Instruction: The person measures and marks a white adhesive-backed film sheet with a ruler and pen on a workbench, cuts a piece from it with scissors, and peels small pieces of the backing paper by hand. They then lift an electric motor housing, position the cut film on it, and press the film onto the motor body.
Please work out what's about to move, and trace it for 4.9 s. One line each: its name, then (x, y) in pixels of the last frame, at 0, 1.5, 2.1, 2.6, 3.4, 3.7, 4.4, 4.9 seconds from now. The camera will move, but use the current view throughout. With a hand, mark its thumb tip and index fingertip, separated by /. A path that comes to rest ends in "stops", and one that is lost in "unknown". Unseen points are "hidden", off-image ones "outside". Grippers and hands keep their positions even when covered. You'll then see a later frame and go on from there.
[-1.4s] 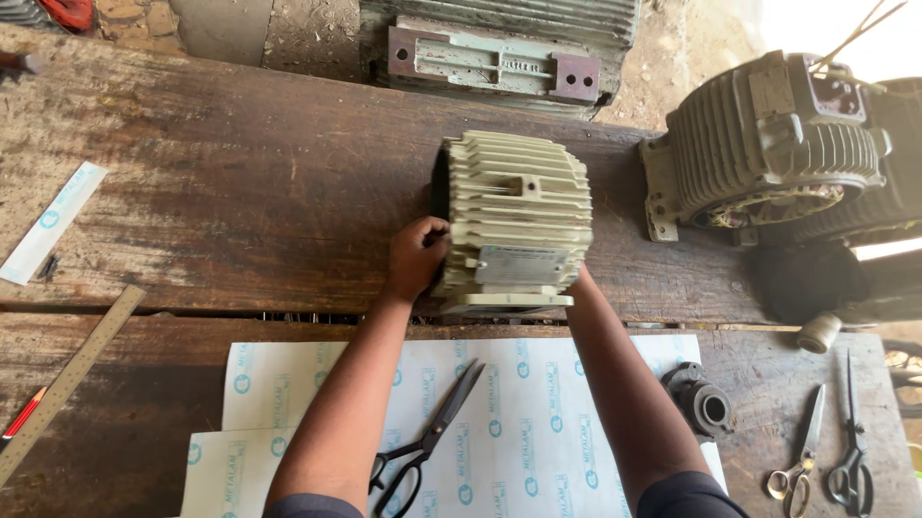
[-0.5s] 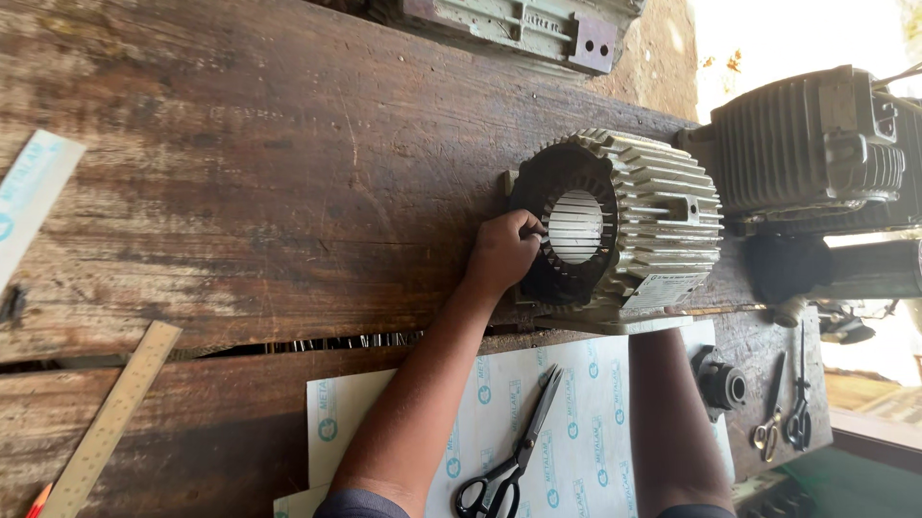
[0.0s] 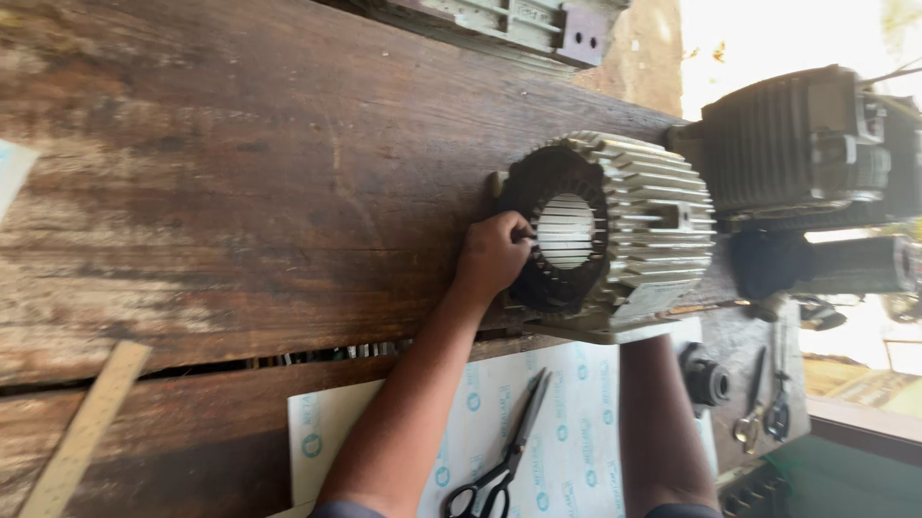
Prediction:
pale green finned motor housing: (605, 233) (552, 216) (533, 211) (534, 211) (530, 205) (526, 205) (534, 202) (546, 203)
left hand: (532, 240)/(530, 231) (515, 219)/(512, 215) (528, 189)/(531, 192) (523, 182)/(526, 188) (514, 206)/(517, 209) (496, 180)/(505, 189) (495, 201)/(459, 182) (529, 103)/(521, 142)
right hand: (647, 240)/(636, 222) (583, 206)/(561, 189) (558, 204)/(537, 199) (559, 207)/(539, 201) (566, 207)/(546, 197) (566, 214)/(550, 201) (567, 207)/(548, 196) (544, 236)/(548, 219)

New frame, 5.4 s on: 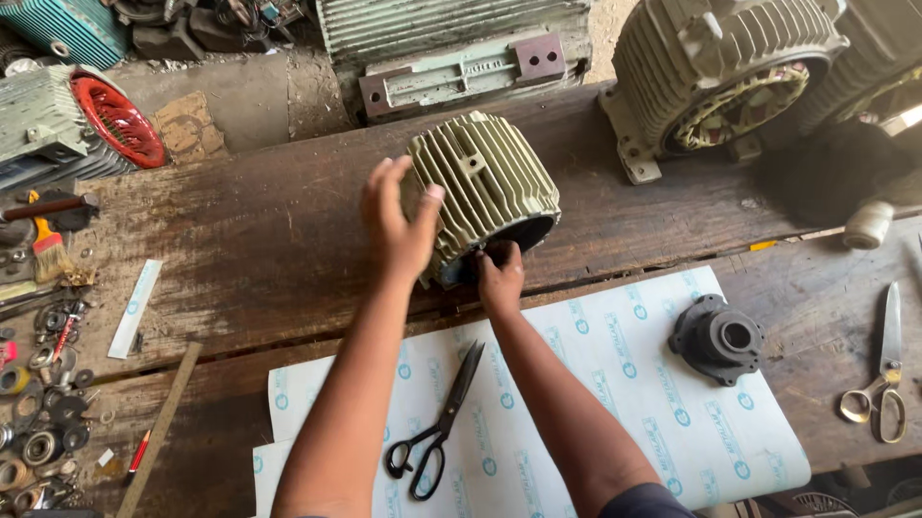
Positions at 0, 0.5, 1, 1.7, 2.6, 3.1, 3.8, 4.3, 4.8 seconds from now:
pale green finned motor housing: (480, 194) (465, 191) (463, 190) (468, 199) (464, 201) (464, 200) (464, 202) (463, 203) (464, 195)
left hand: (437, 184)/(405, 156) (487, 283)/(485, 271) (478, 223)/(470, 234) (486, 244)/(476, 223) (496, 256)/(475, 240) (502, 266)/(474, 223) (499, 277)/(470, 227) (500, 276)/(469, 227) (385, 261)/(373, 260)

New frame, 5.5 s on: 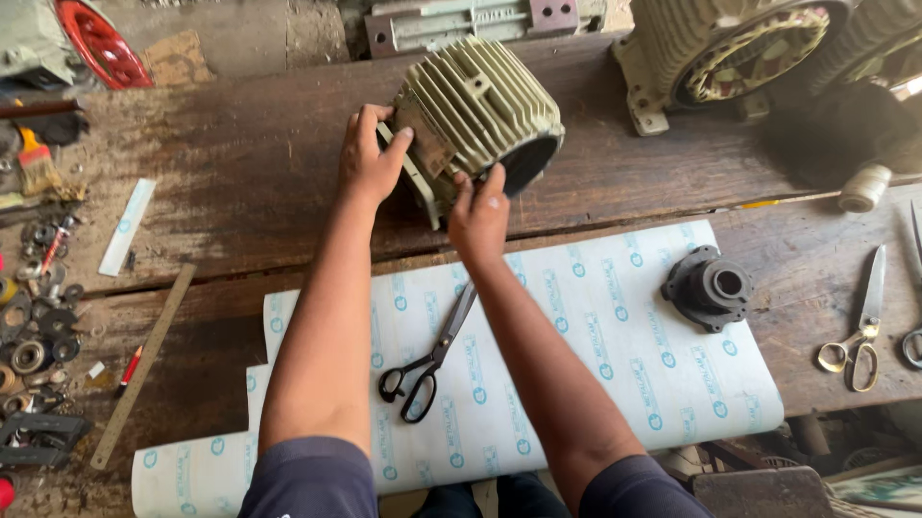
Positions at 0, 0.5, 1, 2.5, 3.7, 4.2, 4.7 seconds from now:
pale green finned motor housing: (473, 122) (432, 143) (439, 148) (445, 145) (463, 133) (463, 132) (443, 143)
left hand: (415, 121)/(391, 104) (534, 245)/(484, 193) (438, 192)/(440, 181) (461, 222)/(444, 203) (465, 216)/(447, 196) (461, 216)/(441, 198) (449, 210)/(442, 191)
right hand: (464, 177)/(477, 171) (533, 77)/(538, 83) (447, 253)/(442, 230) (529, 39)/(526, 36) (432, 72)/(441, 89) (476, 2)/(479, 12) (471, 251)/(466, 230)

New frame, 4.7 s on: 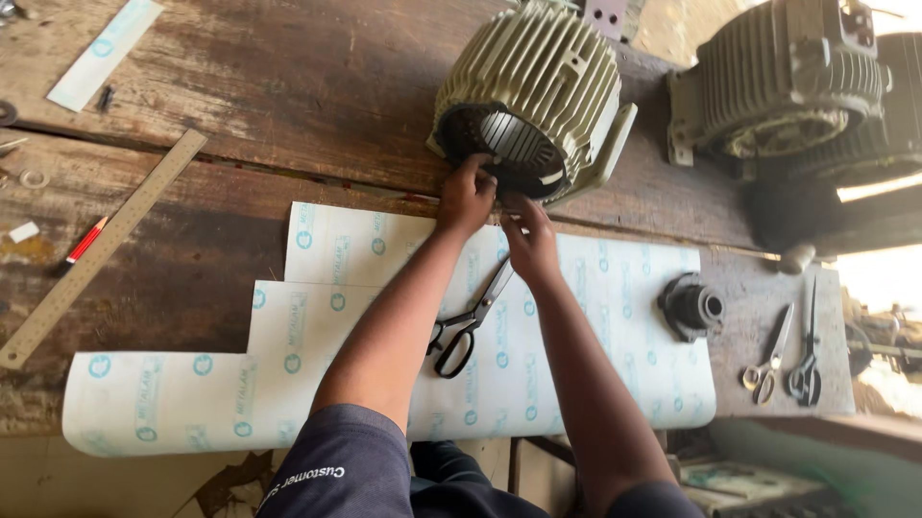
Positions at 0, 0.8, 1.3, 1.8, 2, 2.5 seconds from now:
left hand: (499, 172)/(497, 150) (500, 174)/(504, 155) (502, 178)/(505, 157) (503, 180)/(504, 155) (505, 180)/(503, 157) (491, 169)/(469, 141)
right hand: (505, 219)/(506, 197) (508, 198)/(511, 168) (507, 200)/(509, 166) (505, 201)/(511, 167) (505, 202)/(510, 170) (612, 202)/(611, 204)

